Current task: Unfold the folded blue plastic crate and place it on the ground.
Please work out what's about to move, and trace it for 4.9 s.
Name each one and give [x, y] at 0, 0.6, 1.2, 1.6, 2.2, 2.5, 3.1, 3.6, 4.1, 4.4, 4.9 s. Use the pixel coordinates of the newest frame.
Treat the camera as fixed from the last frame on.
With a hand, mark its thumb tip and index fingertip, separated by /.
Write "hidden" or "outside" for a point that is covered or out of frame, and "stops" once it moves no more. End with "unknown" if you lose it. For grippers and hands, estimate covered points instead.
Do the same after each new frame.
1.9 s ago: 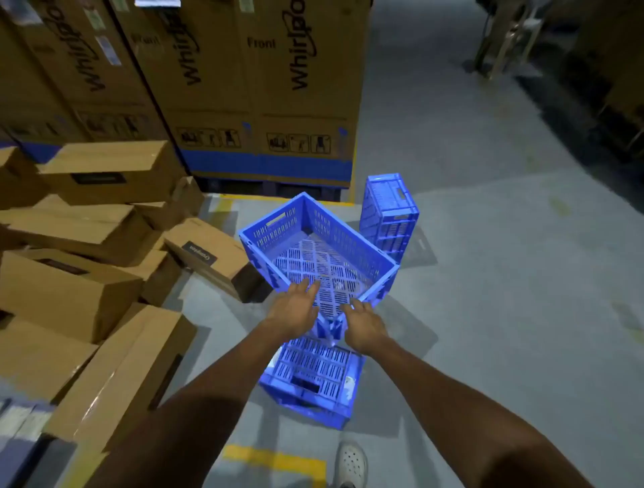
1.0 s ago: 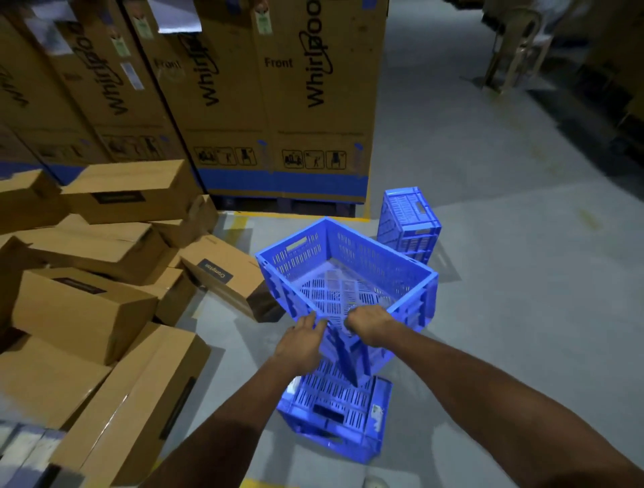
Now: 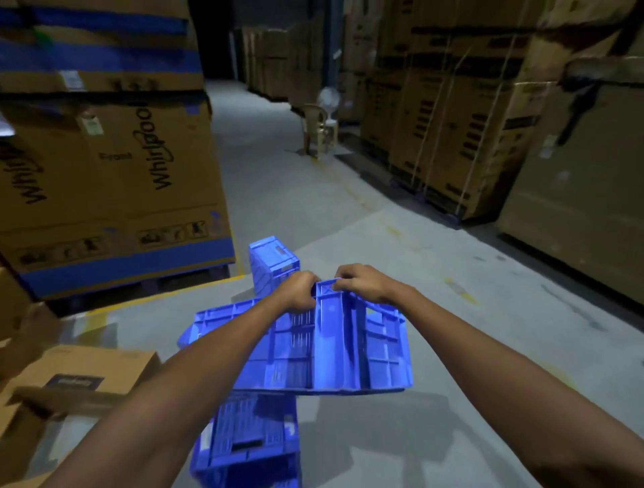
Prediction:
blue plastic crate: [307, 340] [425, 300] [480, 252] [469, 223] [511, 210] [535, 189] [557, 180] [544, 229] [531, 263] [527, 268] [532, 272]
left hand: [321, 301]/[311, 298] [448, 246]/[446, 246] [483, 211]/[481, 210] [506, 191]/[508, 190] [522, 193]/[524, 189] [546, 181]/[546, 178] [553, 179]/[554, 180] [544, 229]/[545, 231] [530, 266]/[531, 267] [527, 271]/[528, 272] [531, 273]/[533, 275]
right hand: [333, 286]/[340, 289] [453, 233]/[469, 237] [522, 188]/[527, 193] [519, 191]/[532, 193] [545, 185]/[550, 180] [573, 184]/[578, 181] [584, 182]/[580, 184] [568, 236]/[565, 237] [551, 275]/[548, 275] [549, 280]/[546, 280] [553, 284]/[550, 284]

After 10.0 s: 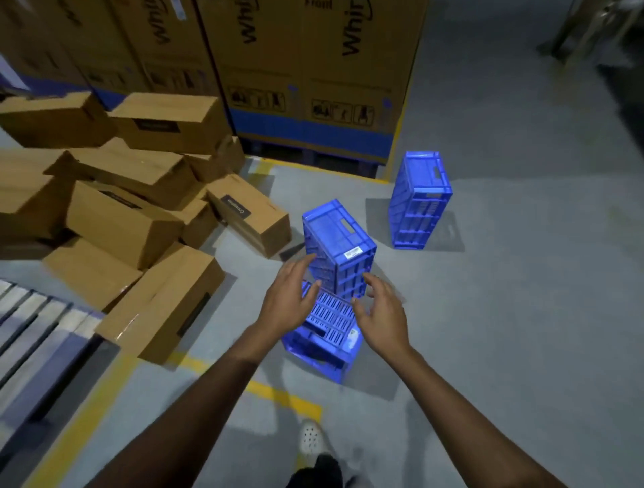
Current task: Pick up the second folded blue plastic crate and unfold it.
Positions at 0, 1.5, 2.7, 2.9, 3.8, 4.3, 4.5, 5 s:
blue plastic crate: [325, 332] [295, 366] [570, 243] [627, 259] outside outside outside outside
left hand: [317, 280]/[312, 255] [321, 312]/[320, 318] outside outside outside outside outside outside
right hand: [355, 302]/[364, 277] [326, 321]/[327, 311] outside outside outside outside outside outside

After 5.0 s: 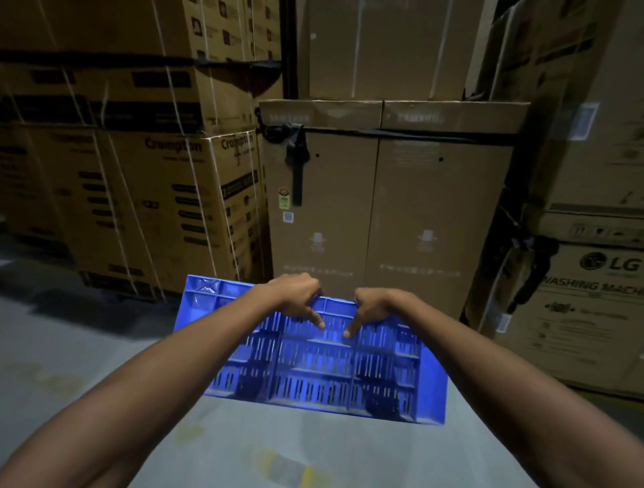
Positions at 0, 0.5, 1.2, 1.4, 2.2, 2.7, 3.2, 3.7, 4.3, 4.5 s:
blue plastic crate: [314, 350] [313, 269] [315, 257] [308, 265] [289, 322] [291, 327] [309, 327] [327, 330] [345, 333] [348, 335]
left hand: [328, 328]/[307, 312] [300, 273]/[300, 269] [314, 265]/[312, 263] [302, 277]/[305, 275] [281, 333]/[284, 333] [284, 338]/[287, 336] [302, 337]/[306, 337] [320, 341]/[325, 340] [339, 343]/[343, 343] [342, 345]/[345, 344]
right hand: [346, 339]/[362, 326] [326, 266]/[328, 260] [346, 264]/[342, 265] [332, 274]/[329, 276] [303, 337]/[302, 337] [308, 338]/[306, 338] [326, 341]/[326, 340] [345, 345]/[345, 344] [366, 349]/[365, 348] [368, 349]/[367, 348]

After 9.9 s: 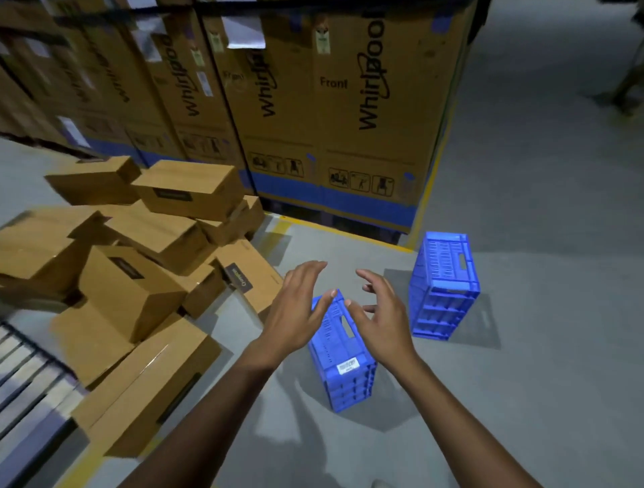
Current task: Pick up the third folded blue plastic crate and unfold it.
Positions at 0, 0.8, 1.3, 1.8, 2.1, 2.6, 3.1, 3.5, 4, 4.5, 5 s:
blue plastic crate: [342, 354] [342, 354] [342, 354] [335, 355] [330, 370] [347, 353] [361, 360] [424, 406] [580, 425] outside outside
left hand: [334, 288]/[326, 262] [335, 327]/[338, 310] [340, 348]/[336, 333] [338, 362]/[340, 344] [331, 363]/[330, 335] [303, 323]/[325, 281] [371, 312]/[365, 271] [397, 246]/[376, 269] outside outside outside
right hand: [348, 300]/[356, 272] [333, 337]/[343, 312] [345, 351]/[362, 338] [339, 359]/[348, 372] [335, 359]/[352, 365] [352, 341]/[384, 339] [380, 269]/[388, 319] [489, 286]/[492, 366] outside unknown

